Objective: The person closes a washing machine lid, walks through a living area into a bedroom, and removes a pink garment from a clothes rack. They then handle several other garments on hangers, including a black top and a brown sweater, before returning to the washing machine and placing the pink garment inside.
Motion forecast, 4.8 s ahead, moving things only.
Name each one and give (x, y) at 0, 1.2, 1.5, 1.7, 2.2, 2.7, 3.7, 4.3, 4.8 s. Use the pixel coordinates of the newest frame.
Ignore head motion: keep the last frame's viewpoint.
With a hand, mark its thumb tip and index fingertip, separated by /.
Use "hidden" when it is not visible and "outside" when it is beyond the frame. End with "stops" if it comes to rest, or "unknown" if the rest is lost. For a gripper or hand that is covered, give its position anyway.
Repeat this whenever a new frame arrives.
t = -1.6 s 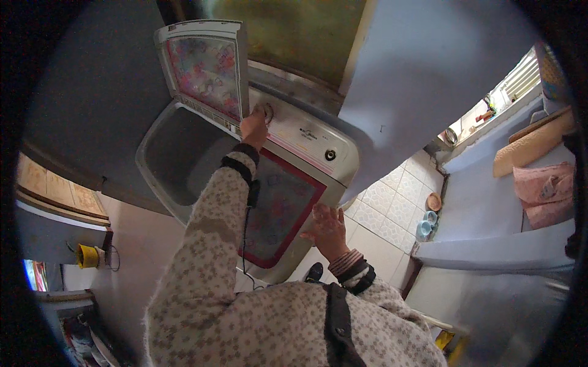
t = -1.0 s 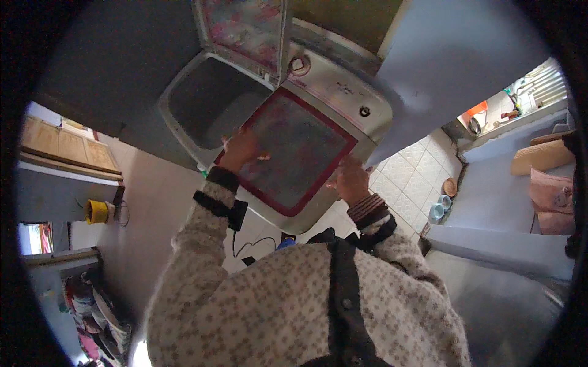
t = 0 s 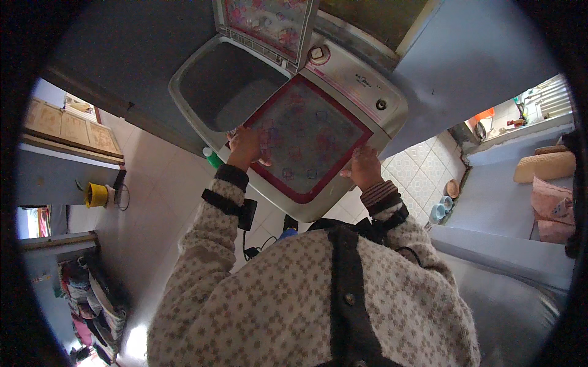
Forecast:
left hand: (266, 163)/(263, 134) (260, 161)/(269, 135) (262, 163)/(267, 134) (264, 161)/(268, 135) (271, 157)/(270, 133) (262, 173)/(241, 151) (219, 324)/(209, 322) (206, 349)/(202, 351) (195, 346)/(197, 351)
right hand: (343, 177)/(357, 150) (342, 175)/(357, 154) (343, 173)/(356, 156) (343, 175)/(354, 147) (345, 174)/(358, 151) (353, 165)/(351, 143) (211, 219)/(202, 207) (142, 250)/(135, 243) (117, 270)/(112, 263)

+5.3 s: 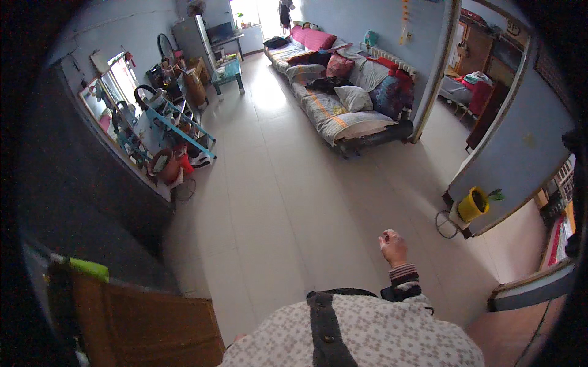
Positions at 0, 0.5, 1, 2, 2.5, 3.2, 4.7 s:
left hand: (255, 336)/(248, 334) (249, 239)/(242, 242) (242, 218)/(238, 225) (242, 139)/(239, 144) (257, 106)/(254, 109) (276, 123)/(273, 123) (374, 128)/(367, 128)
right hand: (379, 239)/(384, 234) (363, 174)/(367, 173) (319, 123)/(322, 122) (314, 87)/(317, 87) (326, 105)/(329, 108) (335, 157)/(336, 162) (458, 162)/(460, 165)

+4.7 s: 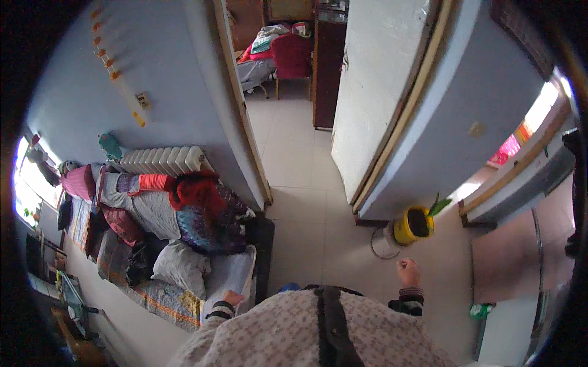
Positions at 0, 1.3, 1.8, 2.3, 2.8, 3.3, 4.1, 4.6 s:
left hand: (247, 298)/(238, 299) (275, 108)/(269, 109) (246, 94)/(240, 97) (220, 124)/(215, 131) (210, 131)/(210, 139) (172, 125)/(170, 132) (115, 61)/(110, 57) (96, 73)/(90, 70)
right hand: (399, 264)/(403, 263) (327, 96)/(329, 96) (296, 78)/(297, 76) (257, 65)/(258, 64) (211, 75)/(211, 75) (193, 75)/(193, 75) (141, 92)/(141, 92) (130, 99)/(131, 99)

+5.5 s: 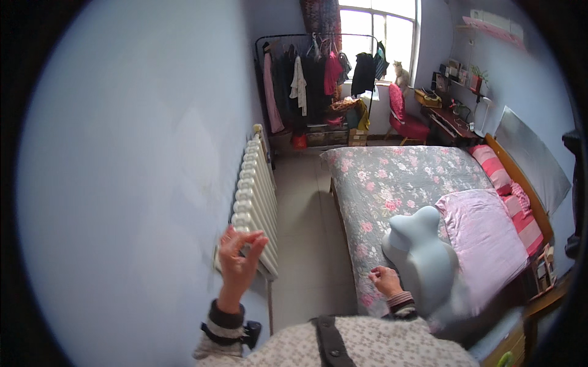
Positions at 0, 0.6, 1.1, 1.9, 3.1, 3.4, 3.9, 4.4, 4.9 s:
pink garment: (332, 72) (332, 72) (332, 72) (332, 72) (340, 75) (339, 91) (346, 94) (344, 103) (345, 113)
left hand: (265, 239)/(261, 237) (298, 156)/(296, 151) (287, 129)/(285, 127) (319, 87)/(317, 82) (336, 86)/(336, 88) (342, 105)/(343, 107) (344, 104)/(343, 109) (344, 123)/(343, 128) (344, 113)/(351, 110)
right hand: (370, 276)/(373, 273) (358, 193)/(360, 192) (333, 146)/(334, 147) (350, 120)/(353, 119) (356, 121)/(359, 122) (349, 118)/(356, 119) (344, 129)/(345, 131) (351, 148)/(355, 152) (350, 109)/(353, 115)

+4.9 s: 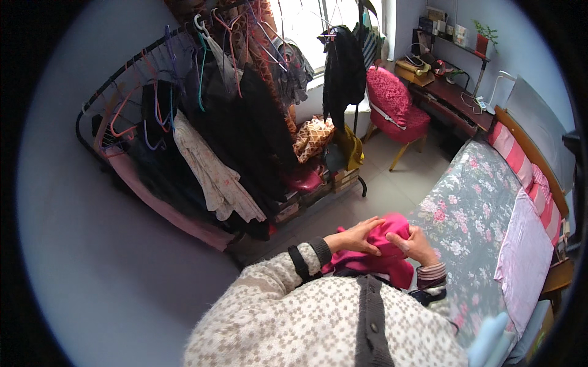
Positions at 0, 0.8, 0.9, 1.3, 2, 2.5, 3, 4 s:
pink garment: (379, 248) (392, 232) (392, 234) (396, 238) (373, 238) (379, 226) (369, 240) (367, 243)
black top: (231, 133) (231, 133) (231, 133) (231, 133) (231, 133) (231, 133) (231, 133) (218, 170)
left hand: (378, 252)/(384, 225) (373, 202)/(376, 211) (371, 195)/(377, 205) (379, 195)/(389, 207) (381, 207)/(391, 216) (373, 227)/(381, 215) (371, 227)/(367, 231) (166, 159)/(168, 155)
right hand: (392, 238)/(395, 241) (428, 207)/(416, 205) (431, 210)/(418, 209) (439, 210)/(427, 210) (390, 209)/(379, 219) (402, 202)/(391, 202) (409, 207)/(380, 211) (405, 204)/(395, 214)

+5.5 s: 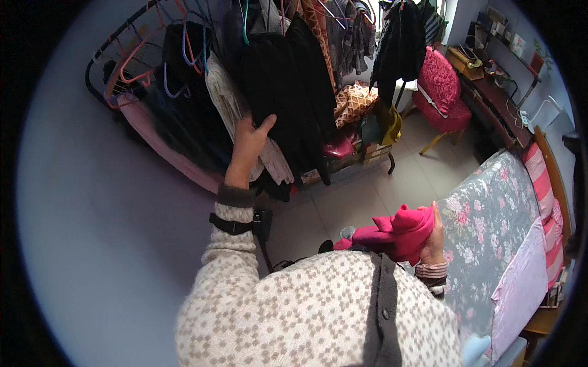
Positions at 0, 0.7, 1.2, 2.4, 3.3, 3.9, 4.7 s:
pink garment: (397, 234) (398, 235) (393, 229) (377, 240) (378, 244) (374, 237) (322, 166)
black top: (274, 101) (268, 99) (287, 150) (303, 119) (306, 118) (295, 128) (291, 90)
left hand: (274, 116)/(268, 114) (300, 134)/(290, 139) (268, 161)/(292, 157) (274, 41)/(251, 52) (293, 71)/(278, 74) (302, 107)/(296, 100) (278, 29)/(265, 26)
right hand: (438, 203)/(421, 208) (442, 207)/(426, 211) (416, 199)/(404, 202) (375, 219)/(379, 219) (373, 229)/(376, 228) (371, 215)/(372, 209) (335, 119)/(332, 115)

